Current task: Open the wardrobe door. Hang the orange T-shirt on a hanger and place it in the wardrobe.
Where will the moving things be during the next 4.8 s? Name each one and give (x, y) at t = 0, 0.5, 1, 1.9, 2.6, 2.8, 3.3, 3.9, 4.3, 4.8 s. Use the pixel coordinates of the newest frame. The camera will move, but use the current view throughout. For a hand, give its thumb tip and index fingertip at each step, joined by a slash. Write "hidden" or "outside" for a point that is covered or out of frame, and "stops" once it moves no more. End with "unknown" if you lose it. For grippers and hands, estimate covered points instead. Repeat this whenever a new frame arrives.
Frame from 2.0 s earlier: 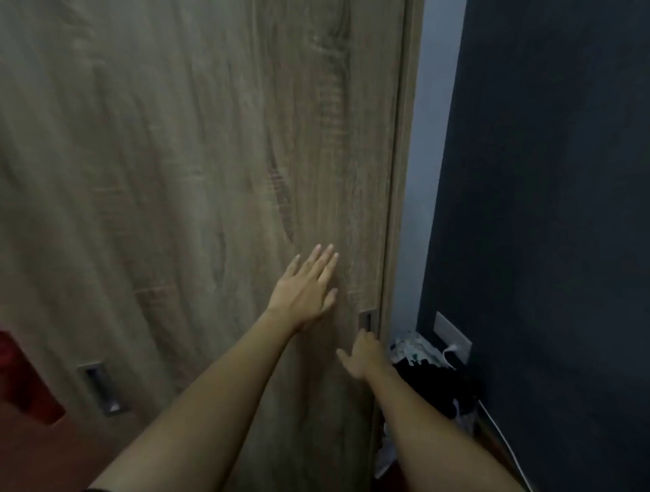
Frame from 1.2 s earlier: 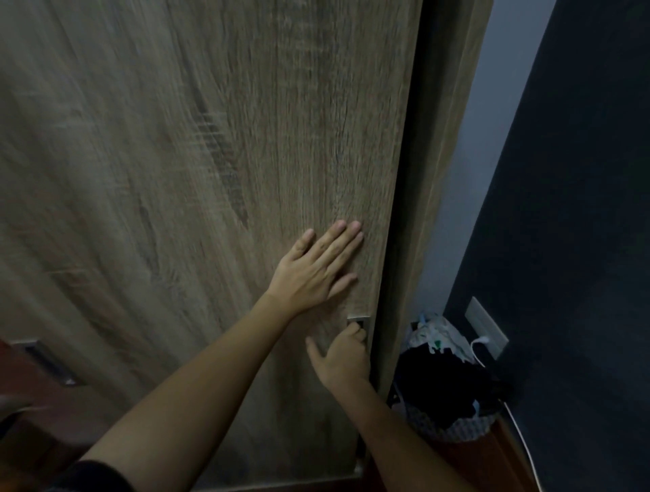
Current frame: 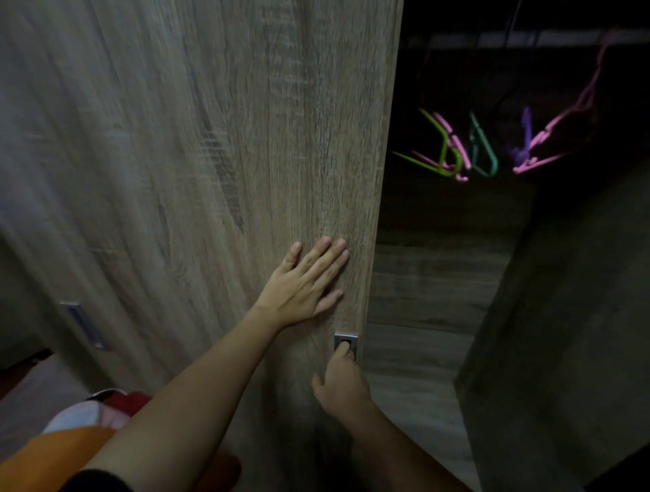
wooden sliding wardrobe door: (208, 223) (128, 234) (155, 205) stops
orange T-shirt: (56, 456) (56, 456) (56, 456) outside outside outside outside outside (580, 420) (566, 333)
left hand: (342, 286)/(345, 245) (290, 281)/(289, 240) (164, 383)/(135, 332) outside (28, 468)/(58, 427) (112, 457)/(88, 483) (295, 378)/(325, 380) (378, 250)/(381, 238) (380, 236)/(378, 210) (453, 115)/(444, 116)
right hand: (313, 368)/(342, 340) (271, 376)/(301, 333) (231, 388)/(256, 383) outside/(2, 481) (22, 409)/(7, 433) (180, 317)/(183, 340) (556, 323)/(564, 349) (611, 265)/(584, 270) (587, 226)/(552, 211) (587, 182)/(529, 147)

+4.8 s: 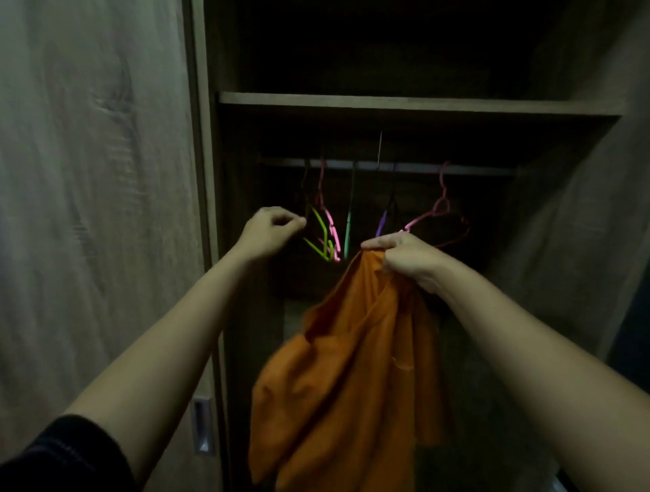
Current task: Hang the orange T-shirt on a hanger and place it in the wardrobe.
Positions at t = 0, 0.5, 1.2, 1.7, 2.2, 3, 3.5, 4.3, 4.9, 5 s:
orange T-shirt: (350, 385) (388, 331) (363, 432) (364, 406) (360, 396) (407, 417) (413, 456) (353, 455) (317, 436) (315, 428)
lime green hanger: (318, 231) (329, 244) (272, 269) (253, 300) (300, 310) (337, 271) (366, 287) (337, 259) (293, 253) (291, 249)
left hand: (303, 221)/(304, 221) (323, 207)/(321, 214) (264, 295)/(255, 300) (201, 297)/(206, 303) (265, 324)/(271, 326) (304, 411)/(296, 382) (276, 343)/(279, 308) (258, 274)/(261, 282) (210, 272)/(216, 279) (206, 272)/(213, 276)
right hand: (389, 271)/(358, 244) (401, 253)/(369, 217) (378, 309)/(351, 287) (378, 300)/(363, 272) (323, 293)/(302, 274) (373, 230)/(384, 240) (394, 259)/(402, 273) (440, 276)/(429, 270) (461, 279)/(443, 295) (453, 278)/(439, 297)

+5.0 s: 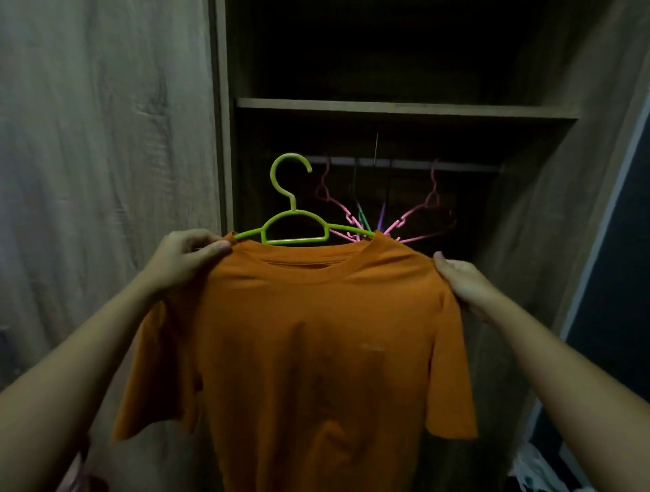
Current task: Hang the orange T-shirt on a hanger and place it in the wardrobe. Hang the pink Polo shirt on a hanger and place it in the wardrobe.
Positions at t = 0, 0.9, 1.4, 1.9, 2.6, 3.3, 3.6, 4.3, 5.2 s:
orange T-shirt: (310, 360) (254, 366) (267, 354) (262, 326) (300, 266) (295, 280) (258, 268) stops
lime green hanger: (295, 230) (278, 250) (283, 249) (310, 199) (283, 174) (293, 180) hidden hidden hidden
pink polo shirt: (42, 420) (42, 420) (42, 420) (42, 420) (42, 420) (42, 420) (42, 420) (42, 420) outside
left hand: (226, 243)/(231, 247) (191, 261)/(199, 273) (204, 262)/(211, 267) (278, 212)/(270, 215) (240, 210)/(213, 180) (241, 211)/(215, 181) (239, 211)/(213, 179) outside outside
right hand: (430, 255)/(419, 272) (335, 244)/(328, 249) (328, 252)/(328, 247) (289, 222)/(299, 220) (288, 188)/(284, 192) (293, 197)/(287, 200) (286, 177)/(291, 172) (13, 394)/(25, 388) outside

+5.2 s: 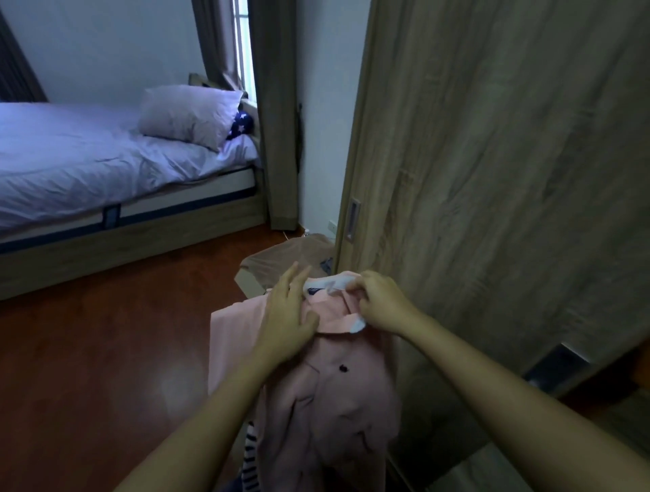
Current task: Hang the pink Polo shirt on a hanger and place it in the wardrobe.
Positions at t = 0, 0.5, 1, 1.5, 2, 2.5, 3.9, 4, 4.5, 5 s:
pink polo shirt: (320, 385) (378, 425) outside outside outside outside outside outside outside outside
left hand: (313, 315)/(309, 270) (348, 321)/(347, 298) (466, 265)/(478, 255) outside outside outside outside outside outside outside
right hand: (359, 291)/(347, 284) (540, 282)/(513, 251) outside outside outside unknown

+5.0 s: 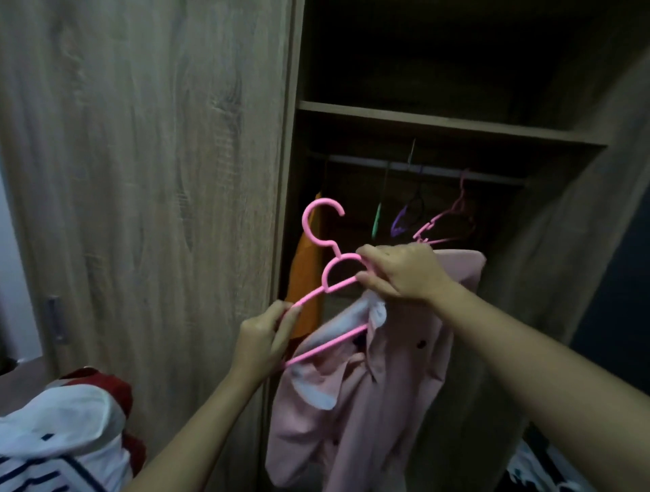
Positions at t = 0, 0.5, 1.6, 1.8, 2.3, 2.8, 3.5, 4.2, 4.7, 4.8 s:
pink polo shirt: (371, 385) (423, 402) (376, 394) (351, 378) (328, 366) (335, 373) (362, 367) (355, 369) (319, 368) (321, 351)
pink hanger: (343, 284) (375, 255) (428, 274) (402, 257) (326, 242) (358, 251) (375, 239) (368, 248) (352, 254) (348, 242)
left hand: (296, 307)/(294, 312) (356, 380)/(355, 346) (345, 292)/(328, 265) (314, 280)/(295, 276) (244, 275)/(218, 281) (267, 271)/(247, 275) (255, 309)/(239, 286) (270, 257)/(282, 250) (309, 281)/(308, 279) (319, 272)/(314, 271)
right hand: (355, 265)/(365, 260) (407, 241)/(419, 250) (443, 267)/(442, 281) (437, 256)/(438, 234) (480, 267)/(467, 267) (435, 281)/(426, 289) (457, 253)/(451, 271) (446, 266)/(449, 285) (403, 277)/(408, 259) (394, 273)/(403, 254)

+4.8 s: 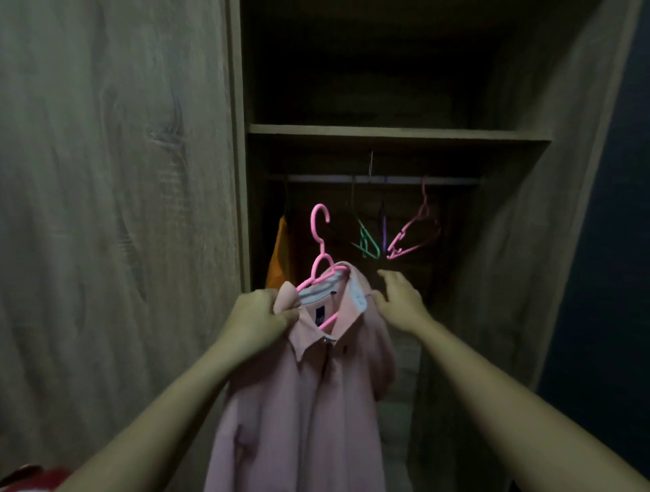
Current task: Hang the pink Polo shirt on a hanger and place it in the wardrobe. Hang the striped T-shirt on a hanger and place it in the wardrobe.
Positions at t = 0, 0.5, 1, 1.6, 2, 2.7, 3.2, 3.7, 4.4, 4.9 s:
pink polo shirt: (310, 391) (325, 310) (322, 301) (307, 343) stops
pink hanger: (322, 270) (322, 201) stops
white and navy striped shirt: outside outside outside outside outside outside outside hidden outside (468, 479)
left hand: (295, 307)/(289, 305) (324, 221)/(319, 224) (325, 232)/(326, 227) (211, 293)/(205, 286) outside outside outside outside (176, 483)/(234, 451) (315, 328)/(319, 328)
right hand: (374, 291)/(380, 269) (363, 234)/(370, 209) (364, 239)/(366, 216) (250, 279)/(249, 248) outside/(24, 403) outside outside (206, 414)/(188, 411) (480, 401)/(437, 406) (499, 319)/(462, 311)

